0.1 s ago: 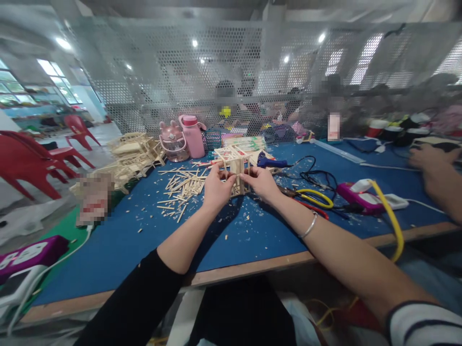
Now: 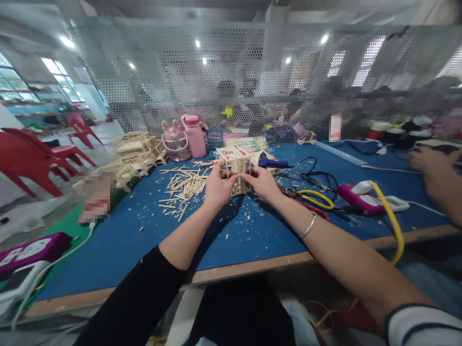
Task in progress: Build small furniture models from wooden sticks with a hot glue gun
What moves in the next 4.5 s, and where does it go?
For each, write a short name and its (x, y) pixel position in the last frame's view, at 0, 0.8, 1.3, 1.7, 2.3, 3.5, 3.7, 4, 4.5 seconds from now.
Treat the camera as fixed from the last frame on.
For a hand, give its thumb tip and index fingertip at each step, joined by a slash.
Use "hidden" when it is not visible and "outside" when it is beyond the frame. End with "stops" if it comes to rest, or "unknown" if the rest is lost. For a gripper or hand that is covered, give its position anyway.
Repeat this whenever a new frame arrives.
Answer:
wooden stick furniture frame: (235, 174) (238, 174) (240, 174) (229, 167) (221, 167) stops
blue hot glue gun: (271, 162) (271, 162) (271, 162) (265, 163) (264, 159) (243, 155) (242, 155) (242, 157) (253, 155)
left hand: (238, 176)/(231, 163) (236, 180)/(231, 164) (235, 180)/(234, 176) (220, 165)/(221, 168) (207, 167)/(214, 170) (209, 168)/(218, 171) stops
right hand: (241, 175)/(245, 178) (242, 175)/(246, 179) (247, 177)/(244, 177) (272, 157)/(268, 154) (266, 166)/(269, 160) (241, 163)/(242, 158) stops

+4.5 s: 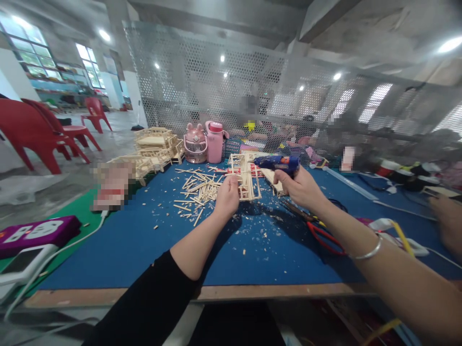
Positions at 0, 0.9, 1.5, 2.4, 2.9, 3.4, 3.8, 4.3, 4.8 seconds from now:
wooden stick furniture frame: (245, 177) (253, 181) (257, 189) (253, 189) (252, 184) (258, 181) (262, 171) (262, 178) (252, 187)
blue hot glue gun: (285, 172) (305, 173) (292, 188) (282, 193) (313, 175) (284, 179) (294, 181) stops
left hand: (237, 177)/(243, 181) (248, 170)/(251, 167) (244, 182)/(245, 172) (238, 183)/(238, 182) (235, 175)/(235, 174) (239, 175)/(236, 179) (249, 184)/(245, 188) (249, 187)/(232, 173) (250, 185)/(236, 166)

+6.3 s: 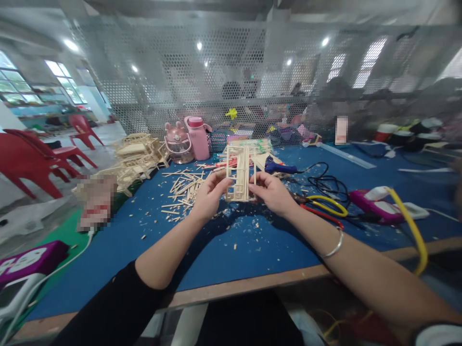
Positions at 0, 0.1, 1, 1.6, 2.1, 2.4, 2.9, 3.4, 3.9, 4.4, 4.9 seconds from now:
wooden stick furniture frame: (240, 175) (241, 172) (246, 171) (237, 186) (236, 186) (237, 186) (239, 187) (240, 185) (245, 183) (240, 185) (242, 186)
left hand: (229, 180)/(230, 173) (229, 180)/(232, 177) (232, 186)/(229, 173) (222, 191)/(223, 185) (219, 198)/(219, 175) (219, 195)/(220, 174) (220, 194)/(220, 175) unknown
right hand: (246, 187)/(250, 186) (247, 184)/(252, 183) (240, 190)/(242, 194) (298, 156)/(292, 175) (269, 185)/(261, 170) (259, 187)/(252, 176) (259, 193)/(253, 177) (261, 189)/(257, 171) (267, 181)/(264, 170) (266, 187)/(259, 176) (270, 180)/(265, 171)

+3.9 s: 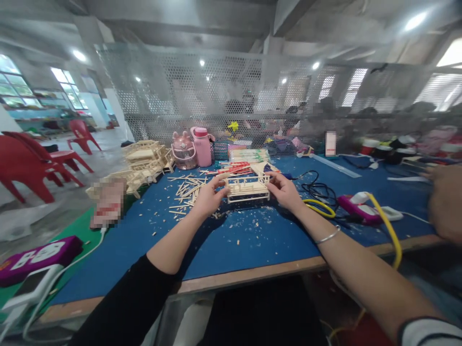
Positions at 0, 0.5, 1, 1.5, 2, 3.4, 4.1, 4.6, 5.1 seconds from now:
red-handled cutters: (310, 210) (310, 210) (310, 210) (310, 210) hidden hidden (307, 212) (297, 206) (289, 193)
yellow-handled cutters: (315, 206) (315, 206) (315, 206) (315, 206) (315, 206) (315, 206) (315, 206) (303, 197) hidden
short wooden stick: hidden hidden hidden hidden hidden (219, 208) (212, 180) (215, 178) (219, 180)
left hand: (230, 189)/(229, 175) (222, 196)/(223, 179) (202, 174)/(205, 168) (214, 180)/(208, 163) (239, 189)/(243, 174) (215, 209)/(219, 205) (212, 185)/(212, 181) (217, 179)/(218, 183) (222, 182)/(222, 185)
right hand: (267, 185)/(264, 176) (266, 191)/(260, 181) (269, 185)/(265, 177) (266, 188)/(263, 178) (266, 186)/(258, 183) (273, 184)/(272, 178) (307, 218)/(313, 222) (295, 210)/(298, 213) (288, 192)/(290, 192)

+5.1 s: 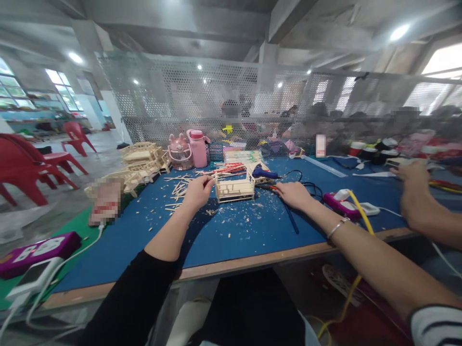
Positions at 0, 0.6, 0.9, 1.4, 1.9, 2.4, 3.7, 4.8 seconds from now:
red-handled cutters: (276, 190) (278, 188) (279, 188) (287, 187) stops
dark blue-handled nippers: (292, 217) (292, 217) (292, 217) (292, 217) (298, 213) (282, 174) (267, 163) (263, 180)
short wooden stick: (212, 179) (213, 176) (213, 175) (214, 177) (216, 176) (225, 179) (249, 177) (230, 180)
left hand: (214, 181)/(214, 184) (213, 179)/(214, 184) (214, 179)/(214, 184) (215, 180)/(216, 186) (217, 180)/(220, 182) (224, 183)/(226, 181) (251, 179)/(250, 187) (234, 179)/(230, 186)
right hand: (276, 190)/(278, 191) (273, 180)/(272, 176) (272, 177)/(272, 174) (276, 195)/(287, 197) (308, 220)/(309, 220) (292, 178)/(297, 186) (265, 173)/(256, 169) (261, 192)/(255, 179)

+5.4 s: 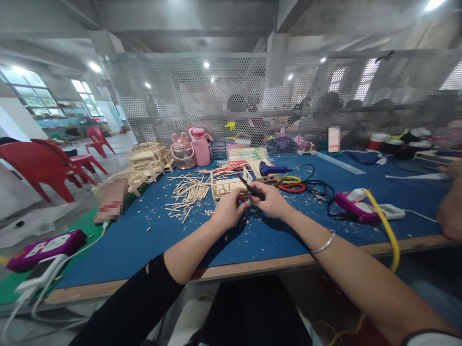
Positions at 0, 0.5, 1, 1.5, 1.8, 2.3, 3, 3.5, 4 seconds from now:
dark blue-handled nippers: (250, 187) (254, 184) (258, 180) (270, 195) (272, 194) (264, 196) (263, 199) (264, 203) (259, 201)
short wooden stick: (245, 195) (252, 204) (249, 195) (248, 196) (245, 193) (248, 194) (247, 197) (251, 202) (245, 195)
left hand: (250, 204)/(249, 196) (255, 206)/(250, 219) (250, 199)/(247, 211) (251, 199)/(247, 212) (247, 196)/(245, 208) (249, 196)/(245, 209) (249, 196)/(247, 213) (251, 200)/(251, 219) (245, 193)/(244, 217)
right hand: (252, 199)/(246, 193) (254, 198)/(249, 191) (254, 194)/(251, 186) (275, 207)/(261, 196) (276, 206)/(261, 193) (274, 207)/(257, 195) (272, 211)/(252, 202) (275, 213)/(253, 203) (266, 211)/(248, 199)

